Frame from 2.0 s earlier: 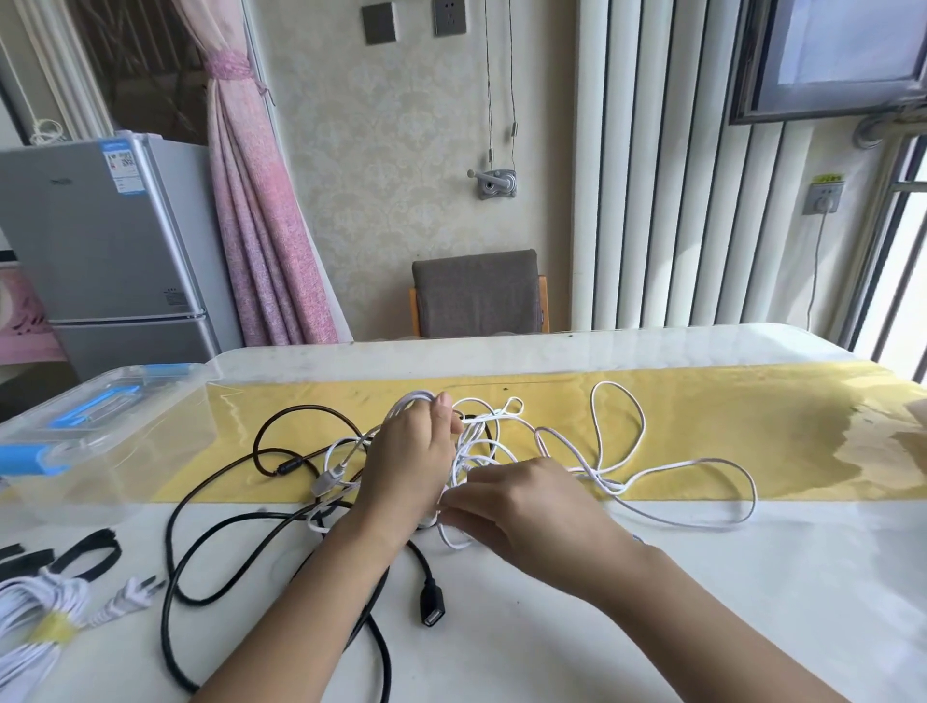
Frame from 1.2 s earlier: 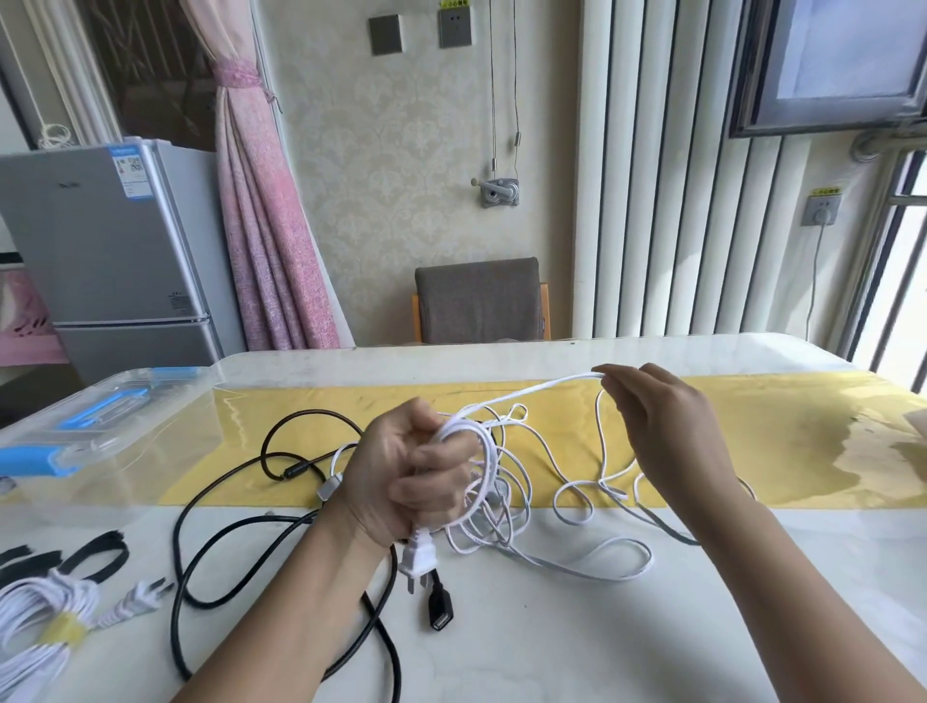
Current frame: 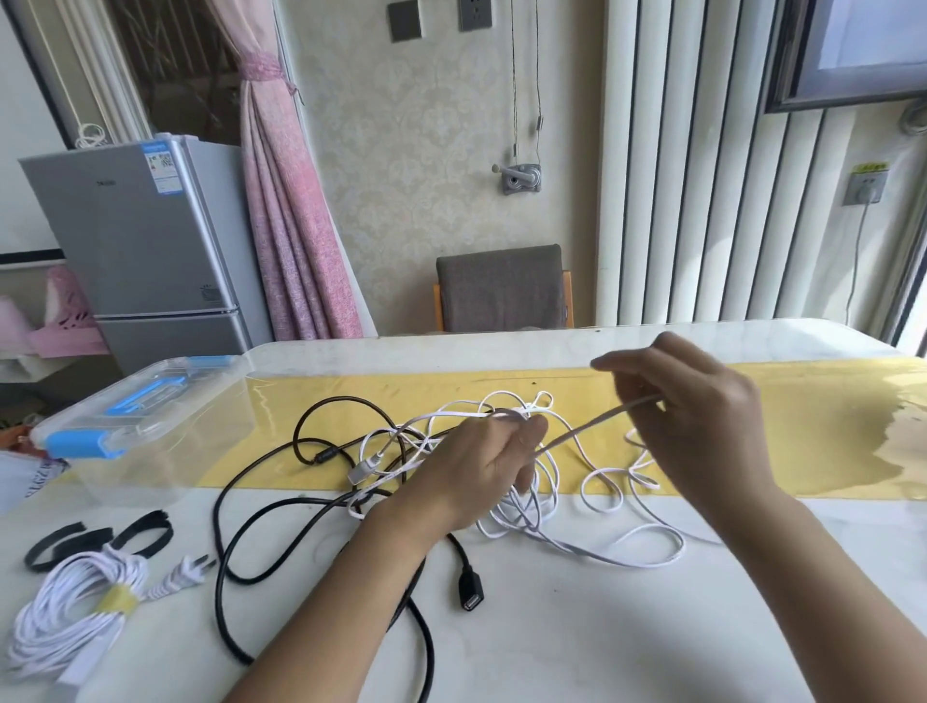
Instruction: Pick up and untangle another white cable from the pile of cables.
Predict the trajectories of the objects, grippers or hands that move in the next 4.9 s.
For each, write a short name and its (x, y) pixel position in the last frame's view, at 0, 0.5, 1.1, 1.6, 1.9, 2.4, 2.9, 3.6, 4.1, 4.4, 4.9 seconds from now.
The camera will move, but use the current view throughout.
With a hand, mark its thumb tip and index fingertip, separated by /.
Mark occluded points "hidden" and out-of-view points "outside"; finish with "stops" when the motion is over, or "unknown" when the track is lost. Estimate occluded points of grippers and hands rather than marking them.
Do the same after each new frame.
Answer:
white extension cable: (514, 428) (528, 499) (435, 438) (475, 399) (542, 457) (549, 495) (427, 414) (494, 415) (529, 495) (411, 396) (318, 367)
left hand: (544, 415)/(523, 480) (546, 456)/(477, 492) (403, 365)/(414, 366) (516, 404)/(518, 439) (557, 417)/(522, 476) (568, 467)/(532, 485) (418, 376)/(397, 375) (514, 422)/(516, 455) (554, 429)/(513, 484) unknown
right hand: (629, 365)/(600, 366) (680, 386)/(652, 385) (543, 466)/(519, 477) (554, 459)/(518, 481) (648, 385)/(612, 376) (680, 398)/(646, 389) (561, 449)/(538, 458) (567, 428)/(534, 436) (677, 398)/(637, 397) (625, 424)/(594, 434) (539, 507)/(527, 521)

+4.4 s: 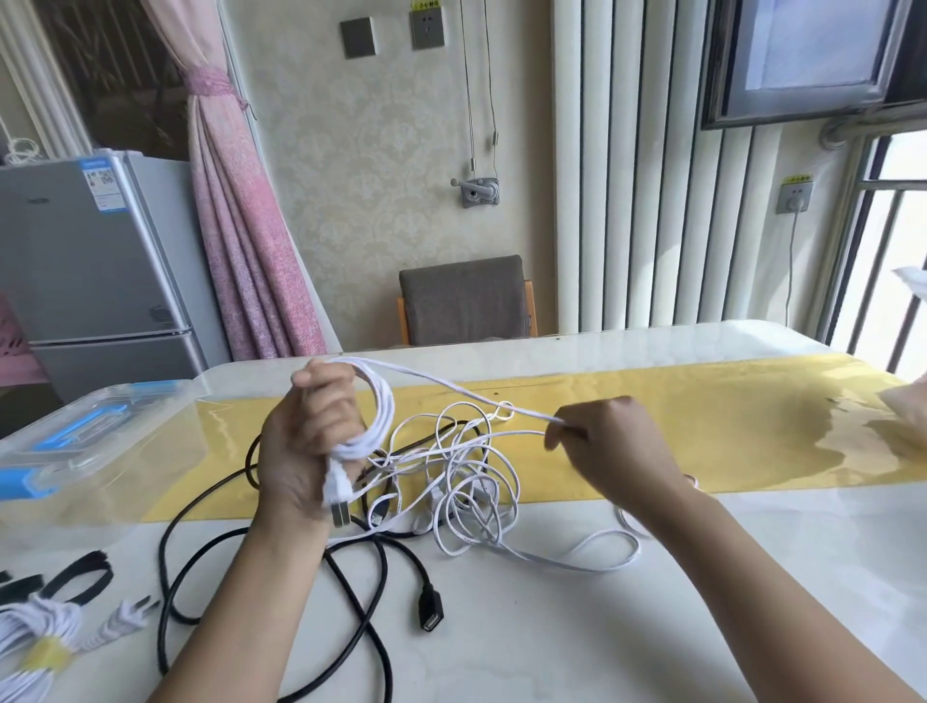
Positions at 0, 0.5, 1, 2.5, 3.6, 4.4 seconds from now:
white extension cable: (365, 413) (264, 389) (391, 404) (458, 488) (387, 402) (446, 472)
right hand: (577, 429)/(548, 441) (496, 518)/(485, 533) (515, 462)/(482, 482) (489, 452)/(488, 466) (453, 504)/(475, 523) (590, 364)/(574, 351)

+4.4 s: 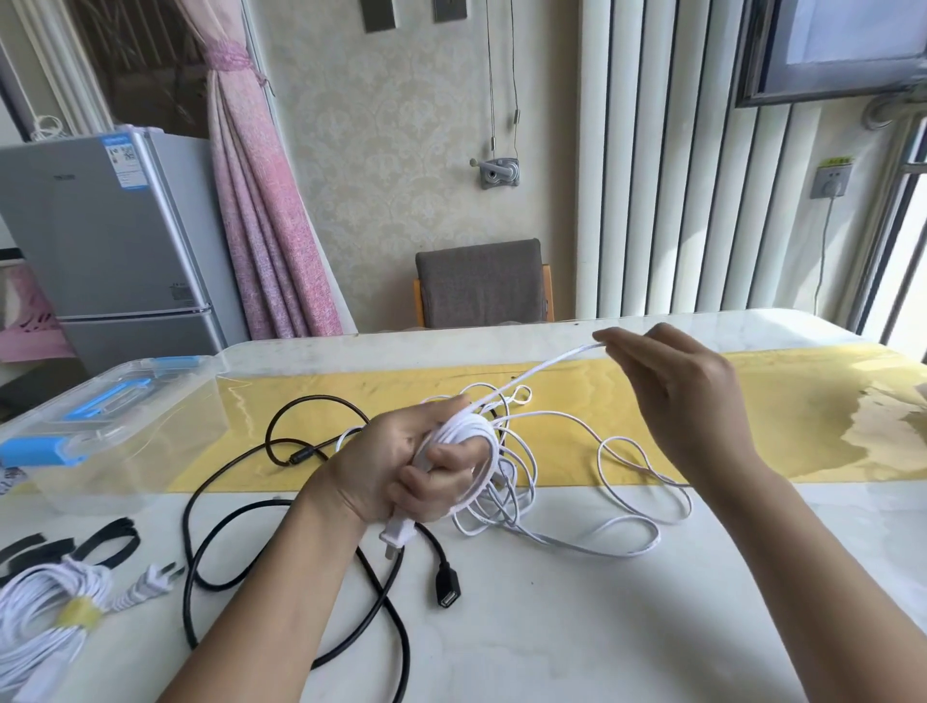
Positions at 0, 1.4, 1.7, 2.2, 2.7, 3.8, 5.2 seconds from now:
white extension cable: (466, 452) (485, 494) (471, 458) (342, 407) (427, 398) (313, 365) (342, 371)
left hand: (489, 402)/(455, 446) (526, 444)/(490, 506) (478, 384)/(442, 432) (290, 339)/(323, 352) (464, 391)/(465, 435) (336, 334)/(366, 356) (343, 330)/(365, 353)
right hand: (617, 347)/(600, 334) (646, 371)/(610, 359) (659, 390)/(623, 380) (475, 484)/(484, 497) (507, 426)/(511, 429) (504, 436)/(498, 436) (479, 476)/(481, 485)

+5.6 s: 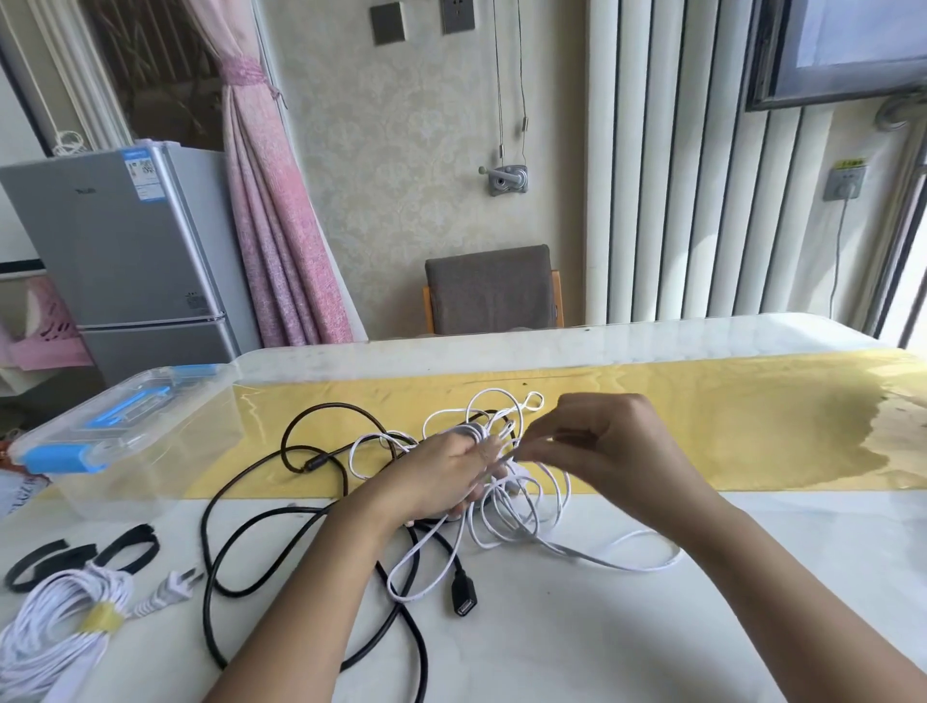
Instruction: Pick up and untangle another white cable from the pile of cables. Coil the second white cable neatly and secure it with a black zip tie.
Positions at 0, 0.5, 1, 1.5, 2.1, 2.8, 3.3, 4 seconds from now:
white extension cable: (472, 438) (478, 455) (493, 451) (490, 477) (324, 499) outside outside outside
black cable tie strap: (68, 558) (68, 558) (68, 558) (68, 558) (68, 558) (36, 572) (68, 524) (131, 433)
left hand: (498, 434)/(498, 486) (499, 382)/(467, 466) (493, 403)/(448, 449) (496, 420)/(441, 463) (253, 435)/(275, 500) outside outside outside
right hand: (519, 452)/(522, 452) (545, 408)/(534, 417) (517, 446)/(523, 477) (477, 489)/(483, 498) (313, 508)/(319, 526) (43, 539)/(11, 554) (76, 550)/(63, 549) (153, 438)/(125, 421)

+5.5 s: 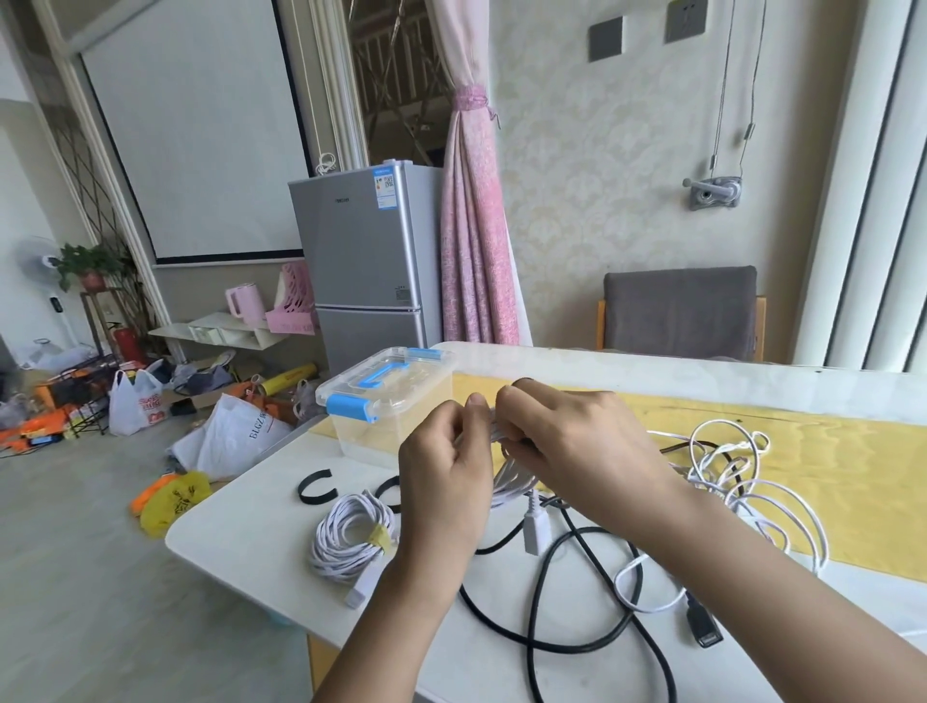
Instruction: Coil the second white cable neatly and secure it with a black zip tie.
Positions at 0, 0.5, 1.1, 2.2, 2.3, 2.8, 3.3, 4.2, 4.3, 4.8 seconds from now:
white extension cable: (510, 471) (508, 466) (507, 456) (542, 486) (550, 489) (559, 479) (555, 471) (479, 400) (483, 404) (499, 397)
black cable tie strap: hidden (497, 392) (556, 413) (562, 424) (567, 423) (566, 423) (561, 424) (456, 365) (459, 366) (468, 364)
left hand: (483, 390)/(475, 446) (518, 409)/(528, 401) (508, 410)/(520, 392) (562, 434)/(556, 426) (570, 435)/(563, 429) (562, 432)/(556, 427) (569, 441)/(579, 401) (451, 371)/(479, 375) (450, 372)/(479, 376) (472, 371)/(499, 361)
right hand: (509, 425)/(516, 427) (510, 419)/(521, 413) (549, 434)/(547, 428) (565, 400)/(565, 402) (567, 399)/(568, 397) (564, 404)/(569, 408) (554, 409)/(555, 412) (529, 406)/(517, 426) (521, 426)/(515, 435) (510, 466)/(509, 446)

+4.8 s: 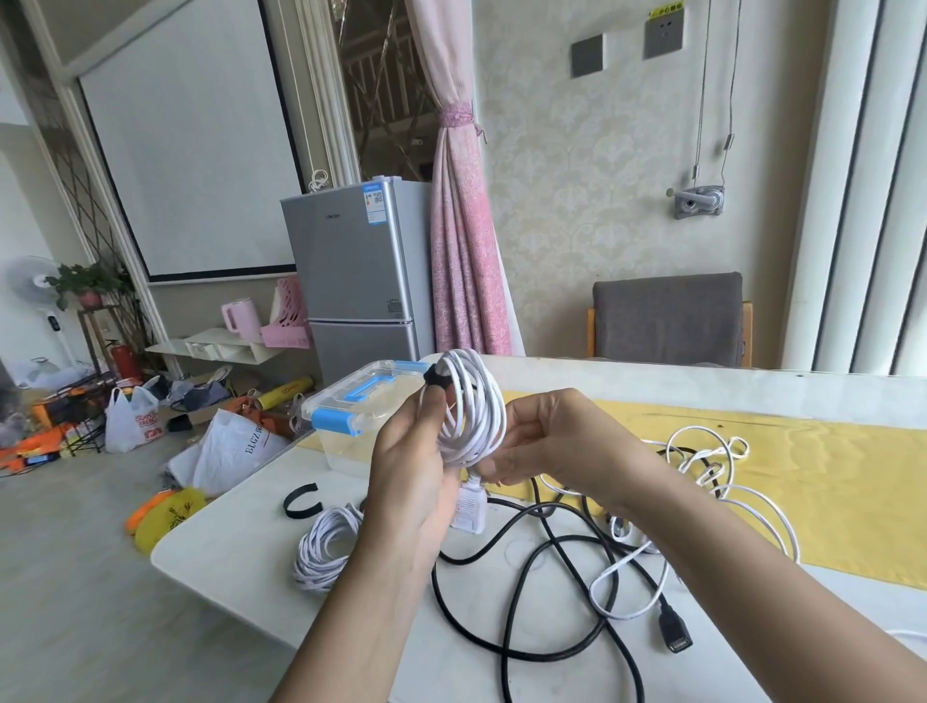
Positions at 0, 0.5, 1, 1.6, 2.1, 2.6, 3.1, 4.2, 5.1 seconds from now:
white extension cable: (468, 410) (475, 411) (492, 409) (510, 406) (502, 399) (549, 465) (536, 440) (461, 393) (449, 378)
black cable tie strap: (437, 378) (443, 385) (465, 385) (481, 389) (481, 373) (526, 422) (583, 382) (466, 422) (463, 413)
left hand: (442, 385)/(467, 375) (441, 395)/(467, 392) (471, 398)/(486, 399) (531, 414)/(532, 394) (485, 409)/(506, 403) (517, 444)/(529, 456) (506, 437)/(523, 449) (440, 413)/(446, 406) (431, 387)/(438, 402)
right hand: (478, 478)/(479, 458) (489, 457)/(500, 435) (494, 426)/(483, 434) (518, 398)/(532, 426) (506, 401)/(498, 423) (534, 404)/(520, 414) (584, 347)/(567, 346) (474, 433)/(500, 444) (478, 417)/(483, 434)

